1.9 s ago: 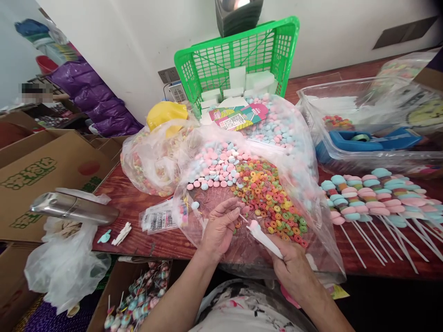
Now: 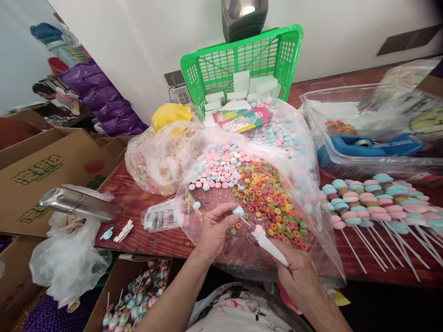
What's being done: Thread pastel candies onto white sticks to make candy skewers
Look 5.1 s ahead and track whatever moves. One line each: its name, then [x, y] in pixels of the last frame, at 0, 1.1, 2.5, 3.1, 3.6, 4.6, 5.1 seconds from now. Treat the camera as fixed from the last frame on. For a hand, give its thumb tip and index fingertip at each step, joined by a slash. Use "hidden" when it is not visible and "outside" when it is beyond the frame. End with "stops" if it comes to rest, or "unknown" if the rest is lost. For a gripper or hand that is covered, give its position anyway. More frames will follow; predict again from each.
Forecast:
bunch of white sticks: [273, 249] [266, 247] [296, 238] [286, 238] [273, 242] [277, 245] [284, 247]
candy skewer on a white stick: [258, 231] [249, 228] [277, 224] [270, 225] [259, 226] [259, 231] [266, 240]
round blue candy: [239, 211] [237, 212] [270, 211] [261, 213] [253, 218] [249, 219] [259, 231]
left hand: [242, 216]/[236, 206] [236, 217]/[240, 211] [240, 204]/[248, 204] [241, 208]/[248, 207] [246, 208]/[243, 203] [247, 214]/[246, 210] [255, 228]/[262, 226]
right hand: [278, 253]/[260, 244] [262, 246]/[249, 238] [282, 241]/[277, 252] [275, 241]/[269, 248] [274, 246]/[259, 236] [270, 249]/[260, 245] [267, 252]/[263, 258]

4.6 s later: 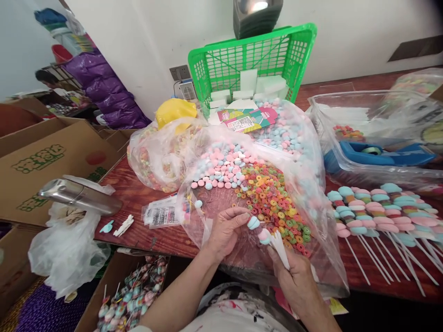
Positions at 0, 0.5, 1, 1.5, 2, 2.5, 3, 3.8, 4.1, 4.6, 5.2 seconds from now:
bunch of white sticks: [280, 250] [288, 253] [308, 246] [276, 255] [279, 255] [278, 251] [269, 257] [271, 249] [273, 252] [272, 253] [273, 265]
candy skewer on a white stick: [264, 235] [270, 244] [285, 236] [265, 241] [268, 241] [268, 237] [262, 241] [265, 233] [266, 235] [267, 236] [259, 238]
round blue candy: [253, 222] [263, 235] [281, 227] [260, 235] [262, 235] [262, 229] [256, 231] [259, 227] [260, 228] [261, 229] [252, 226]
round blue candy: hidden hidden hidden hidden hidden [247, 206] [247, 211] [253, 210] [253, 213] [251, 215] [246, 213]
left hand: [253, 217]/[251, 213] [260, 232]/[267, 230] [213, 188]/[215, 188] [215, 183]/[218, 185] [220, 193]/[224, 183] [249, 213]/[245, 201] [245, 217]/[253, 211] [252, 219]/[254, 207] [250, 212]/[256, 206] [252, 206]/[257, 204] [245, 197]/[252, 213]
right hand: [274, 253]/[263, 248] [270, 257]/[265, 262] [280, 249]/[283, 268] [274, 255]/[264, 253] [275, 253]/[263, 252] [278, 252]/[262, 240] [273, 258]/[255, 244] [275, 251]/[260, 249] [280, 257]/[263, 243] [280, 257]/[262, 246] [273, 258]/[257, 247]

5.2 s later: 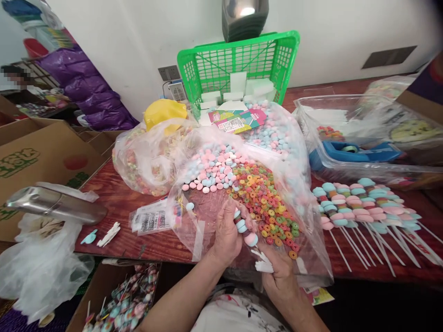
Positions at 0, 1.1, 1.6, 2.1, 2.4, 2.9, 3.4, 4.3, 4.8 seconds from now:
bunch of white sticks: [263, 263] hidden hidden hidden [244, 248] [245, 258] [256, 247] [260, 234] [275, 238]
white skewer stick: hidden hidden hidden hidden hidden [229, 246] [241, 233] [241, 225] [250, 224]
round pink and white candy: hidden hidden hidden hidden hidden hidden [219, 200] [226, 214] [238, 212]
left hand: [234, 198]/[241, 213] [233, 207]/[237, 202] [228, 215]/[230, 211] [204, 191]/[207, 192] [202, 199]/[208, 199] [211, 190]/[215, 191] [222, 200]/[224, 193] [225, 209]/[226, 207] [237, 210]/[237, 207]

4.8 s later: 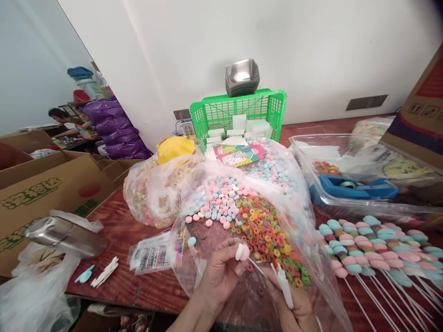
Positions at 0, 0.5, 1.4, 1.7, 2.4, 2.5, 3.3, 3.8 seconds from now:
bunch of white sticks: [284, 287] [281, 292] [281, 297] [318, 277] [326, 296] [325, 294] [305, 297] [289, 301]
white skewer stick: [256, 267] [255, 271] [262, 272] [288, 261] [291, 276] [290, 276] [280, 280] [272, 284]
round pink and white candy: [242, 252] [241, 256] [260, 262] [284, 251] [287, 268] [286, 268] [277, 275] [267, 279]
left hand: [242, 250]/[241, 246] [241, 249]/[238, 249] [264, 273]/[268, 256] [241, 246]/[244, 231] [247, 249]/[248, 257] [249, 249]/[250, 257] [255, 255]/[255, 244] [250, 258]/[246, 248]
right hand: [268, 289]/[254, 274] [271, 293]/[256, 277] [266, 296]/[254, 282] [287, 273]/[281, 268] [296, 293]/[286, 288] [295, 292]/[286, 287] [291, 297]/[277, 291] [281, 303]/[267, 293]

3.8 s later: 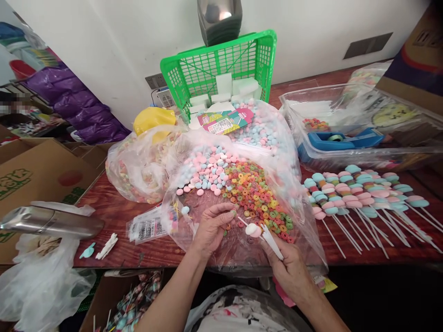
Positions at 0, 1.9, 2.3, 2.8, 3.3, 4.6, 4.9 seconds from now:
bunch of white sticks: [272, 243] [291, 255] [280, 262] [274, 265] [276, 265] [318, 261] [286, 249]
white skewer stick: [258, 233] [266, 239] [259, 242] [257, 243] [258, 242] [279, 241] [260, 237]
round pink and white candy: [253, 231] [265, 238] [259, 241] [257, 242] [258, 241] [278, 241] [259, 235]
round blue candy: hidden hidden hidden hidden [211, 201] [215, 206] [231, 207]
left hand: [236, 216]/[233, 208] [202, 196]/[202, 200] [209, 184]/[210, 186] [212, 204]/[214, 204] [204, 209]/[222, 200] [216, 208]/[220, 205] [233, 210]/[235, 204]
right hand: [265, 246]/[254, 241] [264, 240]/[257, 240] [262, 249]/[252, 240] [261, 249]/[251, 242] [261, 248]/[251, 241] [269, 241]/[258, 237] [258, 240]/[250, 246]

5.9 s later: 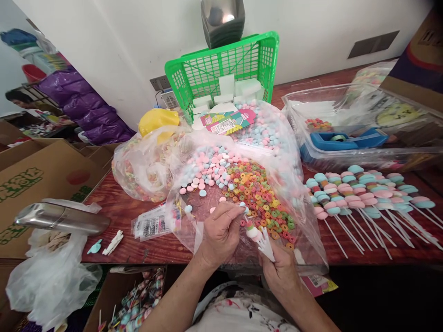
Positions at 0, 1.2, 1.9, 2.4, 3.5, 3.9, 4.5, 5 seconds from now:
bunch of white sticks: [266, 245] [272, 241] [290, 237] [297, 261] [295, 245] [295, 239] stops
white skewer stick: [256, 237] [259, 234] [271, 230] [265, 246] [267, 236] [268, 232] stops
round pink and white candy: [255, 235] [257, 232] [270, 230] [264, 244] [267, 233] stops
round blue candy: [243, 207] [250, 212] [267, 218] [260, 233] [264, 221] stops
left hand: [240, 215]/[249, 209] [252, 224]/[259, 209] [265, 222]/[273, 215] [214, 213]/[215, 210] [229, 198]/[232, 199] [225, 200]/[231, 200] [229, 201]/[233, 204] [225, 210]/[237, 210]
right hand: [262, 245]/[252, 250] [262, 242]/[256, 252] [271, 237]/[266, 246] [260, 242]/[255, 248] [264, 235]/[259, 246] stops

